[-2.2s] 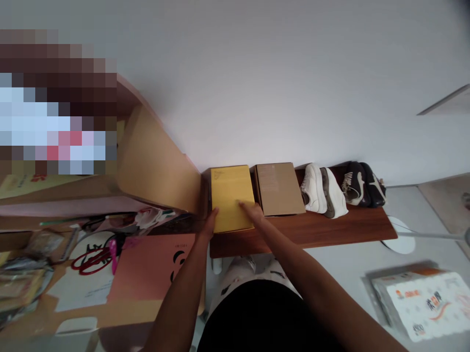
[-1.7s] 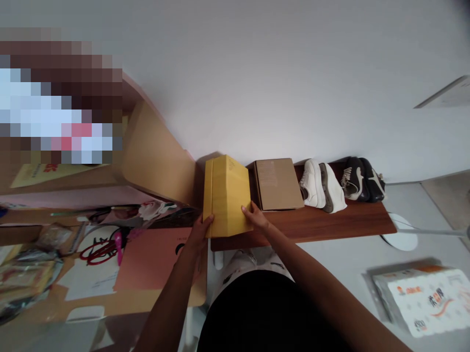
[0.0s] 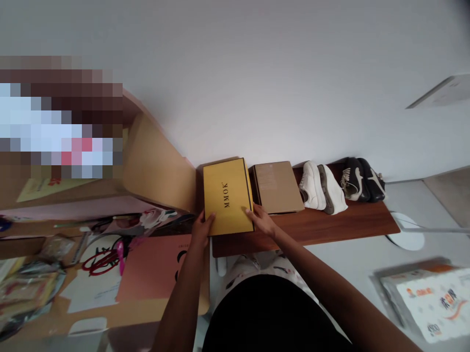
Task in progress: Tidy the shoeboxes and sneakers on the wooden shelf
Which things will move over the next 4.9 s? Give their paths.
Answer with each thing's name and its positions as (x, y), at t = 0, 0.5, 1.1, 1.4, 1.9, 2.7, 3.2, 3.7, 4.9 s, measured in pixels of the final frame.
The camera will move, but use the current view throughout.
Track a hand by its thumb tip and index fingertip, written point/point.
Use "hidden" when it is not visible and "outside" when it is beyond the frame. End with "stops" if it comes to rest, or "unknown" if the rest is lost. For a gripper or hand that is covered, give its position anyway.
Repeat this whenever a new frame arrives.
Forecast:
left hand: (215, 214)/(209, 208) (220, 210)/(213, 206) (220, 210)/(210, 205) (257, 205)/(250, 197) (263, 191)/(259, 194) (275, 200)/(268, 196) (280, 202)/(267, 194) (267, 202)/(264, 202) (265, 202)/(256, 200)
right hand: (247, 212)/(245, 206) (247, 205)/(245, 206) (248, 208)/(250, 200) (293, 202)/(293, 195) (291, 190)/(294, 185) (302, 191)/(298, 186) (290, 201)/(282, 195) (307, 199)/(300, 189) (295, 194)/(292, 194)

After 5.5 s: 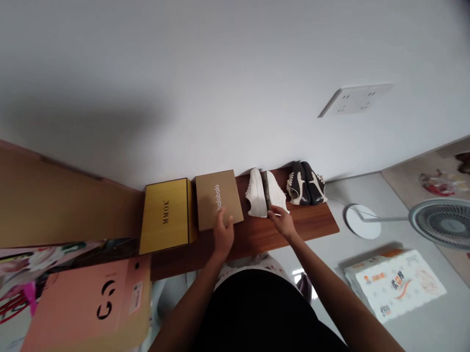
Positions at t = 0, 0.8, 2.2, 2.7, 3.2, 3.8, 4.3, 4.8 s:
yellow shoebox: (167, 215) (167, 215) (167, 215) (167, 215) (167, 215) (167, 215) (166, 215) (153, 219)
brown cardboard shoebox: (218, 199) (218, 199) (218, 199) (218, 199) (218, 199) (218, 199) (218, 199) (229, 202)
left hand: (231, 219)/(225, 209) (269, 216)/(266, 212) (301, 206)/(294, 198) (304, 202)/(303, 199) (305, 200)/(304, 198) (247, 242)/(251, 242) (166, 246)/(168, 246) (156, 255)/(147, 253)
right hand: (268, 212)/(269, 207) (281, 220)/(283, 214) (314, 200)/(317, 196) (315, 202)/(316, 199) (311, 198)/(308, 196) (283, 251)/(280, 247) unknown

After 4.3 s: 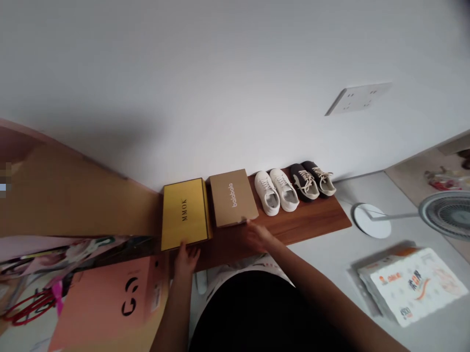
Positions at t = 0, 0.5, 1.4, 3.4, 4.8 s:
brown cardboard shoebox: (233, 198) (244, 198) (240, 198) stops
left hand: (186, 242)/(187, 243) (179, 248)/(170, 247) (199, 252)/(207, 245) (269, 206)/(272, 206) (309, 189)/(310, 190)

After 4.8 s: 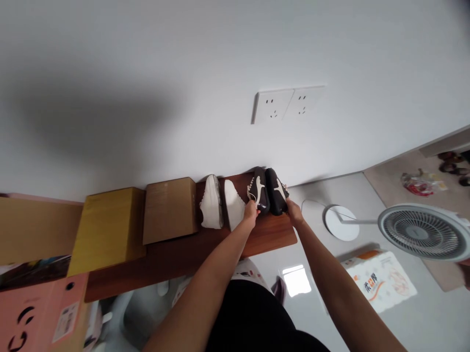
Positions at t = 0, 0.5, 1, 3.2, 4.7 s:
left hand: (256, 203)/(259, 203) (260, 211)/(256, 203) (186, 263)/(190, 259) (69, 252)/(91, 244) (98, 254)/(115, 250)

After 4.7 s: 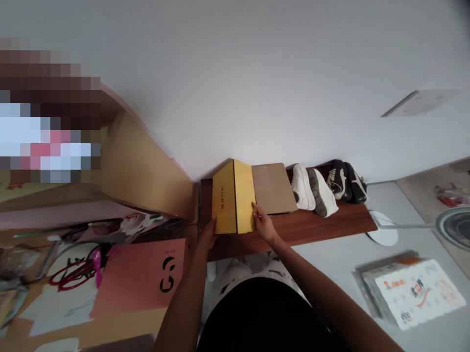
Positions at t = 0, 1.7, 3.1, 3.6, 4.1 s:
yellow shoebox: (234, 198) (224, 196) stops
right hand: (254, 212)/(252, 203) (286, 204)/(286, 199) (288, 196)/(281, 197) (283, 203)/(275, 197) (292, 202)/(288, 191)

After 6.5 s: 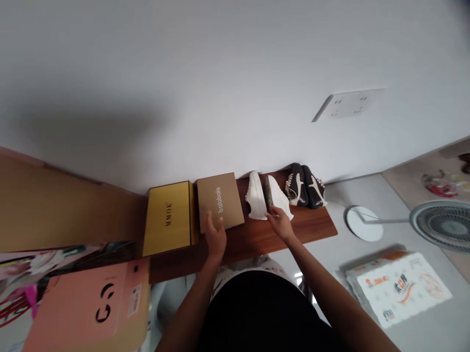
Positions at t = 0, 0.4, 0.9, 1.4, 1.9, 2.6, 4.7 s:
left hand: (223, 220)/(214, 212) (265, 218)/(256, 207) (266, 216)/(263, 210) (262, 212)/(262, 210) (260, 211)/(261, 209) (283, 212)/(280, 199) (251, 239)/(257, 239)
right hand: (265, 215)/(268, 208) (282, 224)/(284, 216) (281, 221)/(283, 215) (277, 216)/(276, 213) (273, 213)/(271, 211) (295, 205)/(296, 196) (310, 255)/(305, 246)

